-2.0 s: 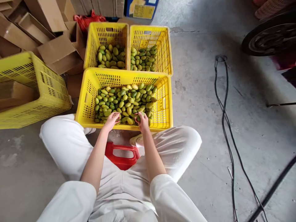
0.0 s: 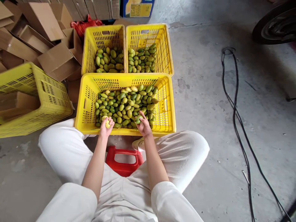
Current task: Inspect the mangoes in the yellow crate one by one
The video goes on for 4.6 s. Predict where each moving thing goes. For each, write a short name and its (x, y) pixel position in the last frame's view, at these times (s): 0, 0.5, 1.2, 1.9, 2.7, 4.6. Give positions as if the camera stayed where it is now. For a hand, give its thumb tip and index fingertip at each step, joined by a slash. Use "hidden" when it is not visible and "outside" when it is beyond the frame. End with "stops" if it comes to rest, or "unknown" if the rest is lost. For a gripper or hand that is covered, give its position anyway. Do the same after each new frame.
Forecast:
ripe yellow mango: (108, 123) (109, 120) (110, 125) (108, 124) (107, 124) (112, 119)
small dark green mango: (138, 120) (141, 121) (138, 123) (138, 126) (139, 122) (137, 120)
left hand: (108, 115)/(107, 118) (105, 114)/(109, 115) (109, 114)/(110, 119) (110, 117)/(108, 117) (109, 117)/(108, 117) (120, 118)/(116, 118)
right hand: (140, 118)/(141, 113) (142, 116)/(141, 115) (136, 117)/(138, 118) (137, 116)/(139, 120) (138, 116)/(140, 116) (140, 115)/(137, 113)

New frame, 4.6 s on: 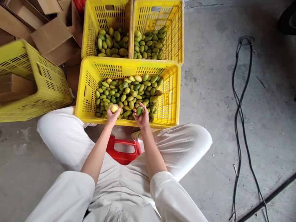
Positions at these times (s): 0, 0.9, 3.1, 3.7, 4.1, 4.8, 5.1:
ripe yellow mango: (114, 109) (114, 108) hidden (120, 108) (121, 107) (118, 111) (118, 111)
right hand: (143, 105)/(140, 104) (143, 107)/(142, 105) (144, 111)/(144, 105) (139, 109)/(141, 106) (144, 107)/(142, 103) (140, 108)/(140, 104) (138, 109)/(139, 107)

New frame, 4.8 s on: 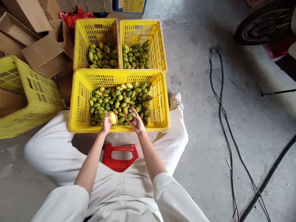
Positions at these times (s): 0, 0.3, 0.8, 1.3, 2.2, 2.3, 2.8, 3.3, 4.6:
ripe yellow mango: (112, 118) (113, 118) (109, 116) (105, 117) (112, 118) (115, 118) (108, 119) (104, 119) (103, 117)
small dark green mango: (130, 116) (132, 120) (131, 116) (132, 120) (137, 116) (138, 116) (138, 115) (135, 118) (132, 118)
left hand: (111, 114)/(112, 113) (115, 115)/(110, 114) (107, 112)/(107, 112) (100, 112)/(106, 112) (111, 114)/(112, 114) (115, 116)/(115, 113) (106, 112)/(108, 114) (102, 112)/(106, 113) (99, 111)/(104, 112)
right hand: (133, 114)/(133, 109) (131, 114)/(132, 113) (133, 112)/(132, 111) (131, 114)/(132, 112) (139, 110)/(138, 108) (142, 110)/(139, 108) (143, 109)/(137, 113) (137, 111)/(135, 113) (134, 113)/(131, 112)

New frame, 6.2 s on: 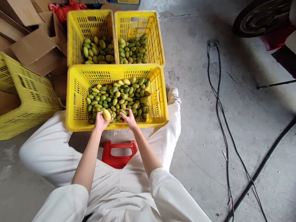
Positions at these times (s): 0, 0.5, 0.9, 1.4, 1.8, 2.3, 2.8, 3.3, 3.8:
ripe yellow mango: (106, 115) (104, 112) (105, 114) (104, 113) (99, 115) (103, 113) (101, 114) stops
small dark green mango: (124, 113) (126, 113) (128, 113) (131, 111) (133, 116) (130, 113) (128, 113) (132, 116) (132, 113)
left hand: (102, 108)/(107, 110) (101, 107)/(104, 109) (105, 109)/(106, 109) (101, 109)/(106, 110) (97, 110)/(100, 111) (100, 109)/(104, 110) (96, 107)/(101, 110) (97, 110)/(102, 108) (102, 111)/(101, 112)

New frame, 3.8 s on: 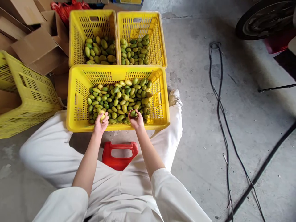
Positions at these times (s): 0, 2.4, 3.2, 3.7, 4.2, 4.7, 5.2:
pale yellow-green mango: hidden hidden hidden hidden (108, 117) (107, 115) (101, 119)
small light green mango: hidden hidden hidden (137, 108) (142, 103) (143, 114) (143, 114)
right hand: (135, 111)/(137, 110) (140, 115)/(141, 110) (141, 118)/(140, 116) (137, 106)/(139, 108) (143, 101)/(142, 101) (146, 113)/(142, 110) (145, 112)/(143, 110)

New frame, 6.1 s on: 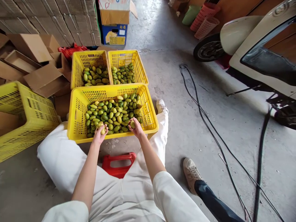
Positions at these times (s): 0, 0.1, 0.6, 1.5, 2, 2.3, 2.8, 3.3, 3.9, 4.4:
left hand: (105, 125)/(103, 124) (104, 125)/(102, 124) (102, 124)/(102, 125) (104, 124)/(103, 123) (102, 124)/(103, 123) (100, 124)/(101, 123) (100, 121)/(102, 121) (102, 123)/(103, 121) (97, 122)/(102, 123) (99, 121)/(103, 122)

